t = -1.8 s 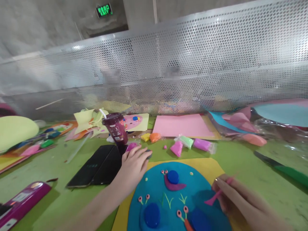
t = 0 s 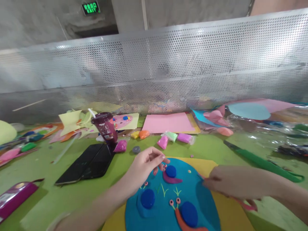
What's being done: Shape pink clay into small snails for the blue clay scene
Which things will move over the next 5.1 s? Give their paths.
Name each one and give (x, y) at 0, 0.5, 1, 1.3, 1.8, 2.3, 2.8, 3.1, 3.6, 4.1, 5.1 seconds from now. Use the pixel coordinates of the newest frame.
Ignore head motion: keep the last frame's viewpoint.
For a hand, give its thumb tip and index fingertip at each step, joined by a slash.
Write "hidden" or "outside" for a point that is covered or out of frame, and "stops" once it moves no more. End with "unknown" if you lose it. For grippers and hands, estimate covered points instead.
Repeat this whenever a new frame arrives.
pink plastic sculpting tool: (236, 200) (214, 199) (214, 199) (214, 199) (214, 199) (214, 199) (214, 199) (214, 199) (217, 202) (217, 186) (216, 155)
small lump of pink clay: (165, 158) (167, 162) (169, 163) (164, 160) (162, 156) (165, 158) (165, 160) (167, 161) (166, 164) (170, 168) (186, 193)
tiny pink clay bead: (192, 156) (192, 156) (191, 158) (191, 159) (192, 154) (187, 159) (187, 166) (184, 163) (187, 165) stops
left hand: (164, 153)/(163, 157) (168, 158)/(165, 165) (169, 160)/(168, 168) (166, 157)/(164, 165) (162, 154)/(161, 160) (164, 156)/(165, 161) (165, 159)/(167, 163) (167, 160)/(168, 163) (167, 160)/(168, 164) (172, 163)/(172, 171) (189, 188)/(185, 197)
right hand: (206, 179)/(226, 192) (214, 175)/(198, 171) unknown

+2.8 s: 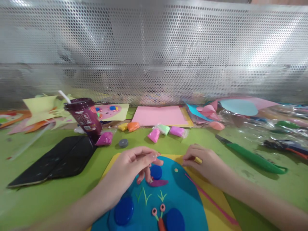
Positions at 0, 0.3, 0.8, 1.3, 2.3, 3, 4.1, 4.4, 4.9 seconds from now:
pink plastic sculpting tool: (210, 200) (210, 200) (213, 200) (214, 183) (216, 149) stops
small lump of pink clay: (157, 155) (159, 156) (158, 159) (162, 164) (180, 193) (177, 191) (176, 199) (178, 198) (174, 195)
left hand: (157, 154)/(158, 158) (158, 155)/(160, 158) (159, 155)/(160, 158) (164, 159)/(164, 167) (184, 187)/(178, 197) (184, 189)/(178, 194) (186, 197)/(176, 199) (182, 195)/(177, 197) (184, 196)/(171, 194)
right hand: (184, 159)/(184, 164) (184, 158)/(175, 161) (199, 180)/(202, 183) (207, 147)/(204, 151) (189, 190)/(179, 192) (188, 193)/(175, 193) (184, 200)/(183, 199) (191, 203)/(184, 193) (188, 201)/(181, 196)

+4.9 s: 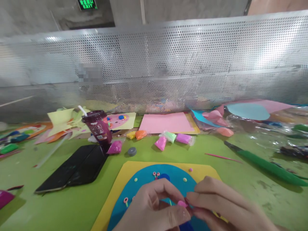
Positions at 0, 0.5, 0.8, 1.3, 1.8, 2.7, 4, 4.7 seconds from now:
small lump of pink clay: (183, 205) (178, 192) (174, 184) (174, 188) hidden hidden hidden hidden
left hand: (193, 206)/(180, 204) (183, 188)/(180, 195) (176, 177)/(181, 180) (176, 177)/(179, 175) (123, 128)/(127, 127) unknown
right hand: (197, 211)/(190, 206) (195, 197)/(196, 199) (199, 183)/(189, 180) (197, 169)/(194, 172) (196, 174)/(194, 178) (200, 174)/(196, 177) (195, 157)/(198, 161) (203, 189)/(207, 195)

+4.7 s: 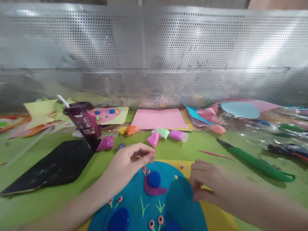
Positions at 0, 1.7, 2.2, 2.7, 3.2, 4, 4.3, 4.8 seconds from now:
small lump of pink clay: hidden hidden hidden hidden (180, 179) (183, 199) (182, 198) (180, 202)

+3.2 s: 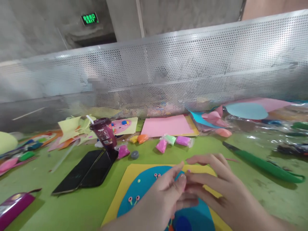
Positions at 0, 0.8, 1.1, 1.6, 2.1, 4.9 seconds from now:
small lump of pink clay: (184, 178) (186, 192) (185, 191) (184, 194) (183, 197) (177, 186)
left hand: (185, 169)/(185, 162) (189, 186)/(184, 196) (190, 187)/(182, 195) (191, 192)/(183, 196) (190, 195)/(181, 198) (182, 179)/(178, 190)
right hand: (195, 178)/(186, 184) (192, 186)/(189, 190) (194, 193)/(185, 194) (195, 193)/(188, 197) (198, 198)/(189, 199) (196, 172)/(194, 176)

